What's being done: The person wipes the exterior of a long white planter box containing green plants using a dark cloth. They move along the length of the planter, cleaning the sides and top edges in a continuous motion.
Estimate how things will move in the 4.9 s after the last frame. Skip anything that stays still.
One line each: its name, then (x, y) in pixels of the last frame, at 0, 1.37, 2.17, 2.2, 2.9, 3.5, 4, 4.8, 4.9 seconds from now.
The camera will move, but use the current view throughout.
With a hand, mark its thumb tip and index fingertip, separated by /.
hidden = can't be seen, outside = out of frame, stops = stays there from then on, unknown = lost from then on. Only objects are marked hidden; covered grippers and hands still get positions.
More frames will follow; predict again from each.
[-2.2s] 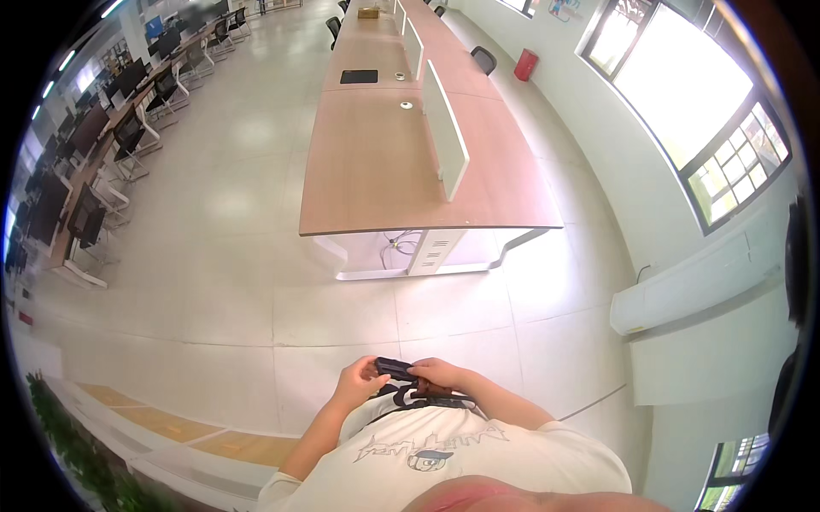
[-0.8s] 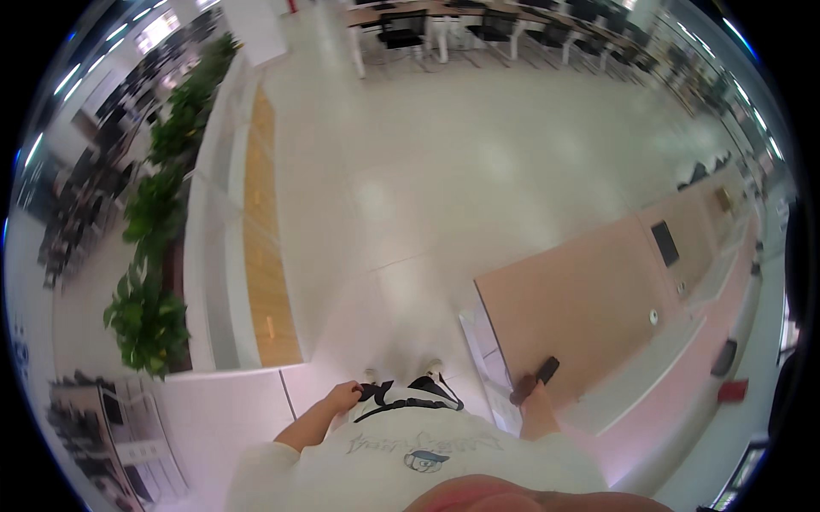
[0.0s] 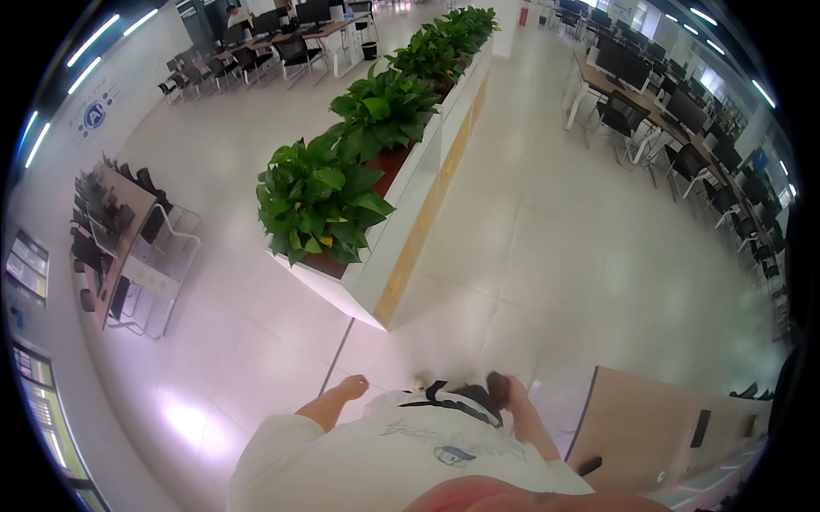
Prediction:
dark brown cloth: (497, 388) (416, 184) (361, 305) (356, 307) (391, 229) (407, 193) (388, 231) (405, 199) (405, 208)
left hand: (365, 384)/(365, 386) (277, 316)/(279, 310) (293, 257)/(299, 239) (292, 258)/(298, 239) (283, 236)/(295, 231) (277, 234)/(287, 232) (283, 233)/(292, 229) (286, 242)/(294, 238) (288, 242)/(296, 239)
right hand: (504, 376)/(496, 379) (401, 187)/(404, 188) (360, 283)/(364, 284) (358, 286)/(360, 289) (365, 241)/(374, 232) (394, 183)/(390, 190) (365, 237)/(367, 230) (391, 193)/(388, 196) (392, 200)/(390, 203)

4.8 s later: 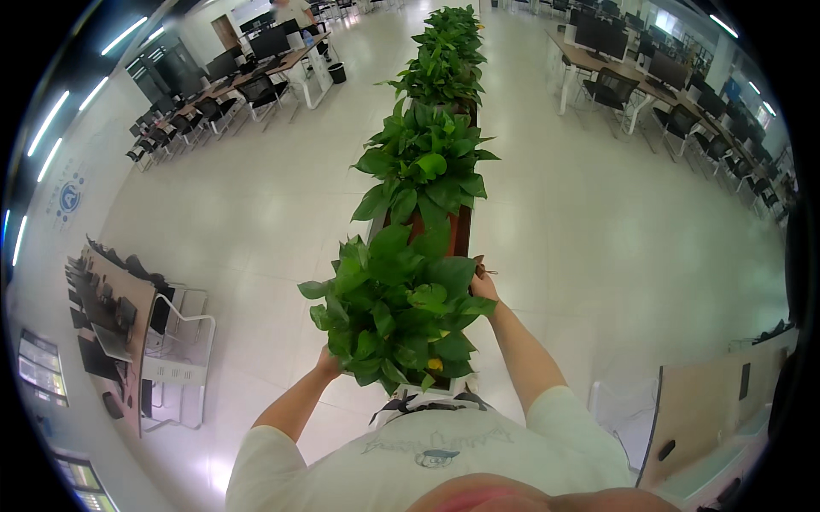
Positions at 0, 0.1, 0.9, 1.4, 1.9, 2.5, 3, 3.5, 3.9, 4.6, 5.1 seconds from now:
dark brown cloth: (480, 269) (482, 279) (463, 395) (476, 362) (459, 384) (483, 355) (491, 295) hidden hidden (480, 259) (467, 287)
left hand: (352, 340)/(357, 331) (352, 338)/(357, 329) (365, 346)/(366, 330) (364, 336)/(368, 328) (358, 334)/(361, 328) (364, 344)/(364, 330) (366, 359)/(364, 341) (362, 356)/(362, 342) (371, 359)/(372, 342) (357, 342)/(365, 331) (348, 338)/(357, 332)
right hand: (464, 265)/(458, 267) (467, 273)/(462, 274) (460, 377)/(458, 382) (466, 329)/(461, 325) (451, 360)/(451, 361) (463, 341)/(460, 333) (470, 289)/(465, 284) (451, 360)/(450, 347) (466, 351)/(469, 334) (465, 263)/(458, 266) (455, 297)/(448, 293)

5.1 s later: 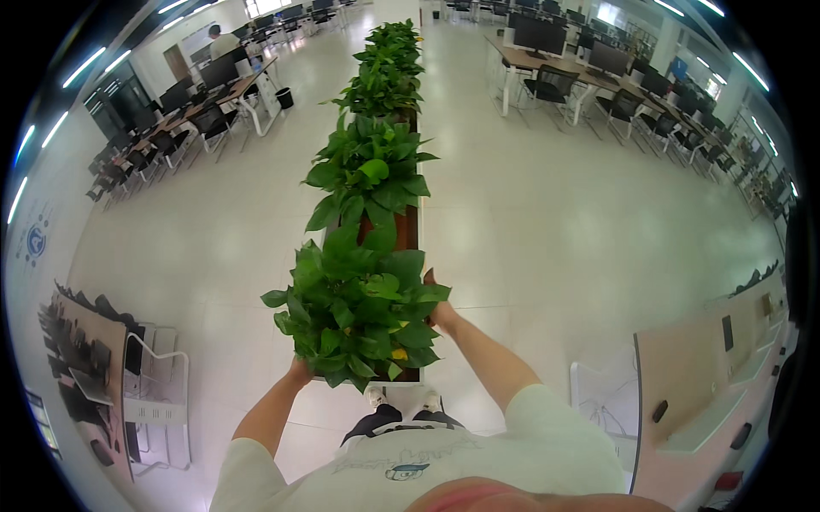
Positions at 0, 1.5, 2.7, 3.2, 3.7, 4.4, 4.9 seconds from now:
dark brown cloth: (429, 280) (352, 375) (438, 368) (430, 271) (419, 343) (420, 361) (429, 371)
left hand: (317, 342)/(326, 336) (344, 342)/(345, 321) (324, 348)/(325, 337) (317, 344)/(315, 329) (314, 346)/(311, 333) (314, 342)/(312, 329) (324, 352)/(323, 340)
right hand: (418, 291)/(412, 289) (364, 355)/(367, 356) (440, 345)/(429, 347) (431, 273)/(418, 275) (424, 324)/(405, 326) (419, 335)/(400, 340) (425, 353)/(410, 357)

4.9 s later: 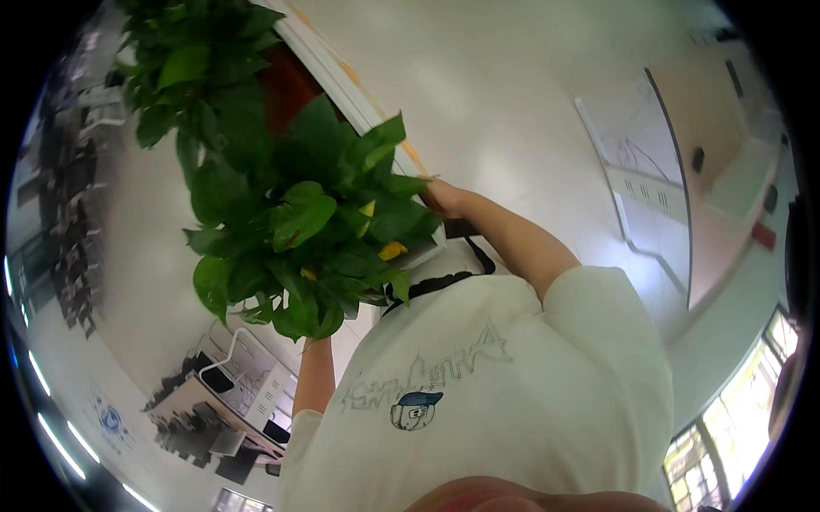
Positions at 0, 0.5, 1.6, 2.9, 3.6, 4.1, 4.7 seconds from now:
dark brown cloth: (429, 196) (433, 222) (428, 222) (448, 227) (459, 261) (433, 322) (370, 311)
left hand: (316, 277)/(306, 262) (314, 300)/(304, 286) (306, 310)/(302, 298) (314, 247)/(307, 232) (330, 277)/(320, 269) (417, 310)/(433, 305) (362, 313)/(358, 308)
right hand: (411, 181)/(399, 194) (406, 228)/(407, 227) (425, 226)/(423, 227) (435, 210)/(428, 216) (458, 255)/(457, 239) (439, 329)/(428, 322) (398, 298)/(378, 282)

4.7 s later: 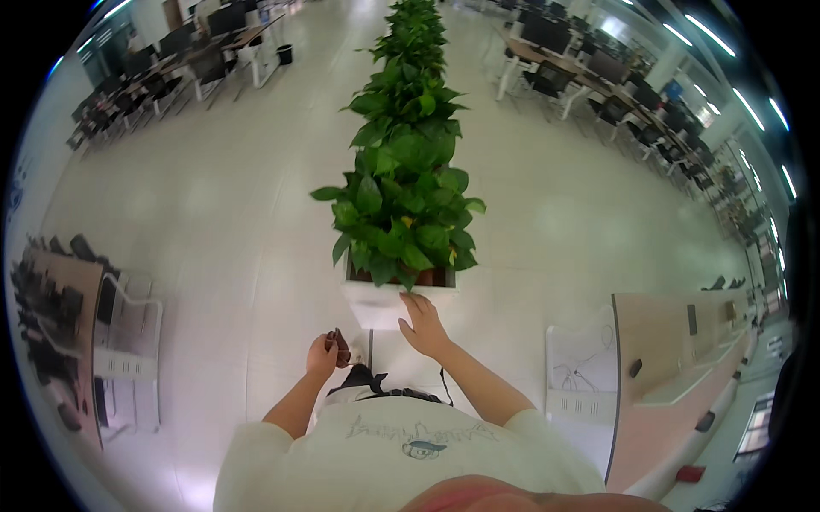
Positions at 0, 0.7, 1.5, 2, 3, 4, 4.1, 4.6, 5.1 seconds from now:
dark brown cloth: (340, 348) (335, 235) (341, 295) (343, 294) hidden hidden hidden (340, 284) (340, 306)
left hand: (335, 343)/(332, 340) (348, 229)/(347, 223) (343, 268)/(351, 279) (334, 280)/(335, 273) (356, 199)/(374, 200) (364, 203)/(378, 208) (363, 206)/(377, 211) (350, 261)/(357, 264) (345, 289)/(345, 276)
right hand: (402, 321)/(404, 295) (409, 285)/(415, 269) (406, 288)/(409, 277) (409, 294)/(409, 282) (407, 298)/(414, 283) (409, 292)/(413, 276) (409, 293)/(413, 277) (406, 292)/(406, 276) (408, 297)/(414, 299)

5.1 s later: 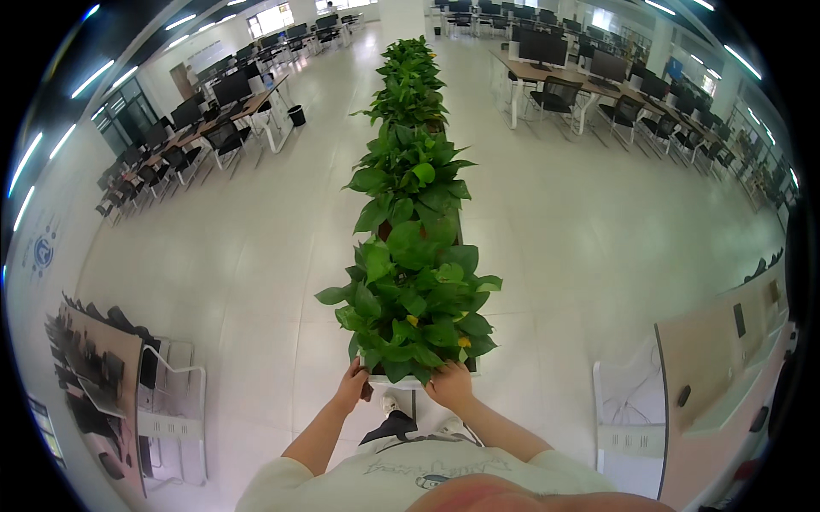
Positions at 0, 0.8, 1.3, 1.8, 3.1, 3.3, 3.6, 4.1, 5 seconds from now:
dark brown cloth: (365, 387) (371, 304) (375, 259) (369, 252) (366, 358) (364, 326) (379, 296) (381, 264) (374, 219)
left hand: (367, 371)/(368, 357) (373, 312)/(385, 308) (383, 246)/(383, 244) (382, 255)/(386, 248) (377, 355)/(380, 342) (384, 332)/(387, 316) (399, 316)/(392, 287) (393, 280)/(386, 256) (390, 202)/(393, 204)
right hand: (428, 378)/(435, 378) (429, 377)/(434, 361) (431, 380)/(435, 369) (432, 378)/(437, 366) (433, 385)/(438, 370) (441, 385)/(443, 373) (443, 403)/(468, 400) (414, 395)/(429, 392) (401, 406)/(417, 408)

